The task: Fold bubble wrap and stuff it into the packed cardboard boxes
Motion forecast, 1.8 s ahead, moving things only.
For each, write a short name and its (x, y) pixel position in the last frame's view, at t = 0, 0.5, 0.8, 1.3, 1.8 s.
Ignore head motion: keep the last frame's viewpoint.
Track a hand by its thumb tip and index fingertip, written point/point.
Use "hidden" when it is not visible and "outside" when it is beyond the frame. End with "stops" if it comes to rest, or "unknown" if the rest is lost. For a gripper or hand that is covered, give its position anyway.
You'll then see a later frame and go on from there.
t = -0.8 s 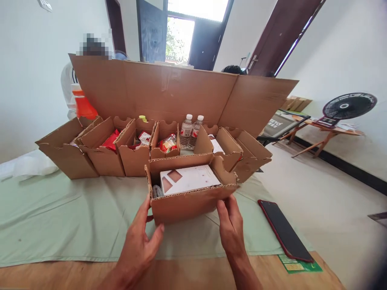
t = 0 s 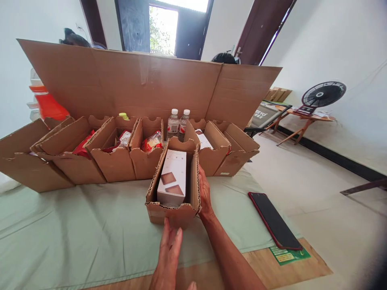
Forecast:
cardboard bin with white carton: (174, 185) (183, 158) (183, 149) (176, 142) (176, 142)
left hand: (189, 255)/(169, 215) (194, 216)/(188, 186) (192, 199)/(190, 177) (173, 269)/(182, 249) (164, 272)/(172, 256)
right hand: (199, 173)/(193, 161) (203, 174)/(192, 176) (200, 175)/(192, 176) (187, 176)/(185, 172) (158, 153)/(154, 154)

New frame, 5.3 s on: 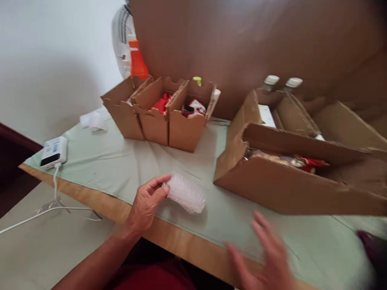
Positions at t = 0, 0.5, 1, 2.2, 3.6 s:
bubble wrap strip: (185, 193) (197, 214) (205, 217) (213, 214) (208, 206)
left hand: (171, 186)/(171, 177) (180, 198)/(182, 198) (185, 212)/(185, 209) (193, 217)/(188, 204) (152, 189)/(149, 195)
right hand: (224, 238)/(242, 218) (212, 228)/(201, 212) (218, 224)/(207, 212) (232, 216)/(232, 210) (259, 217)/(260, 216)

